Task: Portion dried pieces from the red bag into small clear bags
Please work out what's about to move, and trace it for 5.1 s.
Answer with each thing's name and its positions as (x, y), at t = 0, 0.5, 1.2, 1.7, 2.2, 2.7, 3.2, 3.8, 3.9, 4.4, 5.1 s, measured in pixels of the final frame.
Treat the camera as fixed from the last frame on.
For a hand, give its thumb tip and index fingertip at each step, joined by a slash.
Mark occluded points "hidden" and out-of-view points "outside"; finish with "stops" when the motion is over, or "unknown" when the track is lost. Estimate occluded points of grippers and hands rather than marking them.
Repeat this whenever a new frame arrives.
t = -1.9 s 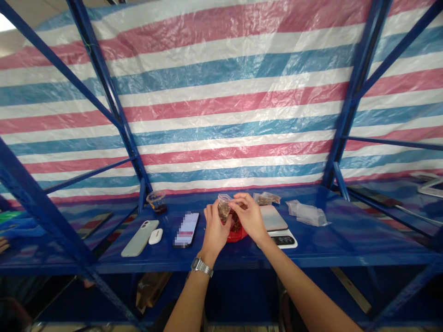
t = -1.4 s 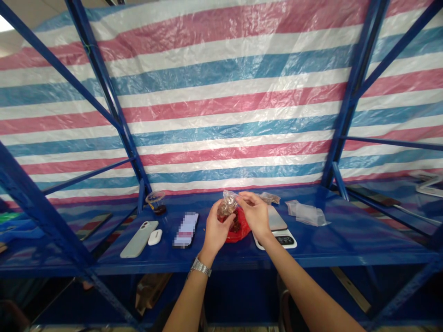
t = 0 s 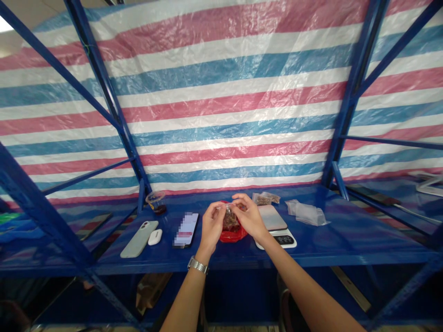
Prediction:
small clear zip bag: (229, 217) (229, 217) (231, 219) (232, 218) (231, 218) (231, 217) (241, 207) (242, 222) (243, 225) (239, 219) (237, 217)
left hand: (226, 205)/(225, 206) (225, 206)/(225, 206) (229, 209)/(229, 210) (229, 209)/(230, 211) (228, 209)/(229, 210) (227, 208)/(229, 210) (224, 206)/(223, 203) (241, 216)/(244, 219) (240, 217)/(244, 220) (244, 213)/(245, 214) (239, 209)/(242, 211)
right hand: (230, 204)/(232, 198) (230, 204)/(231, 198) (229, 206)/(231, 198) (233, 205)/(235, 198) (230, 209)/(231, 200) (231, 206)/(234, 197) (241, 199)/(245, 193) (238, 203)/(241, 197) (237, 205)/(239, 199) (239, 205)/(239, 200) (238, 204)/(232, 201)

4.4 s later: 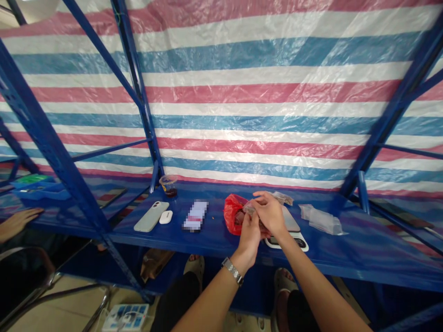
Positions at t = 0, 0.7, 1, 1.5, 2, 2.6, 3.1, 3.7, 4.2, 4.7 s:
small clear zip bag: (253, 214) (250, 212) (251, 212) (252, 204) (280, 214) stops
left hand: (258, 209)/(258, 210) (253, 204)/(255, 207) (253, 206)/(258, 206) (253, 206)/(248, 195) (248, 207)/(246, 195) (252, 225)/(260, 217) (261, 220)/(266, 214) (259, 224)/(268, 226) (278, 259)/(285, 267) (265, 244)/(275, 248)
right hand: (253, 200)/(253, 195) (250, 199)/(244, 195) (249, 200)/(246, 197) (258, 196)/(261, 191) (285, 201)/(285, 198) (297, 203)/(293, 202) (295, 204)/(290, 204) (286, 207)/(286, 206) (291, 206)/(292, 204) (284, 209)/(285, 205)

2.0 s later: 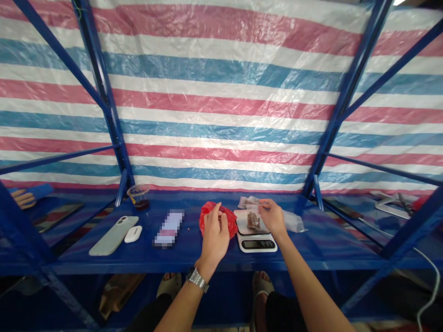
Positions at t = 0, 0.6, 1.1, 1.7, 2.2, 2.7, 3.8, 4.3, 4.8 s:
small clear zip bag: (253, 219) (253, 222) (253, 222) (252, 222) (252, 221) (252, 220) (198, 219) (201, 214) (213, 219)
small clear scoop cup: (215, 224) (215, 224) (215, 224) (215, 224) (215, 224) (215, 224) (213, 226) (223, 206) (215, 212)
left hand: (223, 214)/(221, 203) (228, 232)/(235, 224) (235, 226)/(240, 220) (234, 231)/(242, 232) (251, 264)/(257, 271) (239, 251)/(248, 253) (200, 222)/(200, 221) (205, 217)/(203, 207) (216, 218)/(215, 211)
right hand: (257, 205)/(258, 202) (267, 207)/(264, 205) (266, 208)/(262, 208) (258, 211)/(259, 210) (263, 210)/(264, 208) (257, 214)/(258, 209) (217, 226)/(210, 225) (225, 209)/(222, 204) (224, 213)/(211, 207)

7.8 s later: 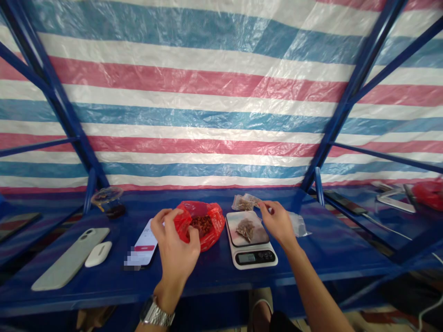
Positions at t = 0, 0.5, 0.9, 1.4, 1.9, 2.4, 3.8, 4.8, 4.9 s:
small clear zip bag: (246, 230) (248, 230) (230, 235) (221, 234) (221, 235) (221, 235) (230, 235) (230, 206) (230, 206)
left hand: (188, 226)/(182, 212) (206, 234)/(213, 229) (231, 235)/(228, 223) (224, 226)/(228, 224) (220, 224)/(224, 222) (222, 225)/(226, 225) (213, 225)/(221, 227) (209, 225)/(216, 231) (212, 226)/(220, 234)
right hand: (261, 203)/(258, 205) (257, 215)/(255, 216) (237, 223)/(236, 226) (227, 221)/(230, 214) (226, 219)/(231, 209) (223, 222)/(225, 209) (234, 215)/(236, 210) (290, 229)/(286, 226) (291, 226)/(284, 224)

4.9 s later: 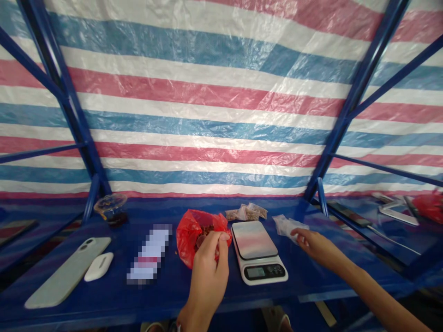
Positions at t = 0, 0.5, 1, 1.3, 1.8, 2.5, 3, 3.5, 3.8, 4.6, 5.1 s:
small clear zip bag: (298, 232) (256, 258) (190, 237) (182, 242) (182, 242) (181, 236) (184, 231) (195, 233) (201, 236) (203, 236) (178, 234)
small clear scoop cup: (202, 242) (202, 242) (204, 242) (205, 241) (216, 231) (208, 235) (209, 232) (204, 225) (204, 227) (208, 227) (211, 225)
left hand: (223, 236)/(231, 245) (260, 274)/(256, 244) (198, 236)/(194, 225) (190, 237)/(177, 233) (183, 243)/(186, 245) (192, 226)/(195, 230) (189, 226)/(186, 219) (196, 233)/(198, 219) (203, 235)/(203, 220) (214, 230)/(211, 225) (182, 232)/(176, 230)
right hand: (298, 238)/(291, 235) (259, 271)/(250, 255) (218, 238)/(212, 237) (204, 245)/(204, 244) (218, 234)/(214, 229) (210, 239)/(202, 234) (211, 235)/(205, 229) (210, 229)/(203, 223) (212, 231)/(198, 229) (219, 228)/(200, 231) (220, 230)/(210, 224)

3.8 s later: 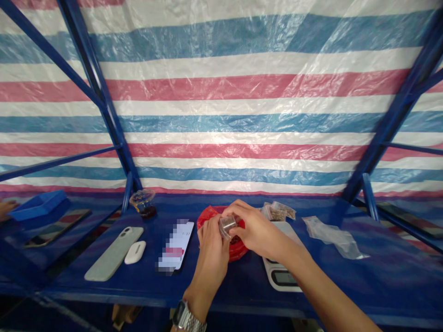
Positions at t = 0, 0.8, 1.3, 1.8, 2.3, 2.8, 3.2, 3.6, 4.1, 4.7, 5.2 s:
small clear zip bag: (224, 233) (227, 233) (202, 229) (207, 228) (208, 225) (220, 230) (220, 231) (214, 229) (215, 242) (214, 237) (215, 237)
small clear scoop cup: (228, 224) (232, 225) (234, 223) (228, 230) (232, 222) (227, 223) (224, 224) (231, 211) (231, 234) (231, 224) (220, 227)
left hand: (227, 232)/(226, 218) (239, 228)/(235, 223) (206, 227)/(200, 225) (217, 232)/(219, 230) (215, 223)/(212, 223) (224, 228)/(222, 222) (226, 228)/(223, 224) (220, 223)/(217, 224) (219, 245)/(217, 240) (219, 234)/(218, 238) (222, 231)/(220, 232)
right hand: (236, 229)/(223, 226) (244, 227)/(224, 228) (244, 229)/(233, 221) (234, 231)/(229, 228) (237, 226)/(229, 220) (232, 226)/(221, 224) (234, 226)/(219, 230) (239, 215)/(225, 210) (240, 237)/(228, 238) (237, 227)/(228, 222) (231, 223)/(218, 227)

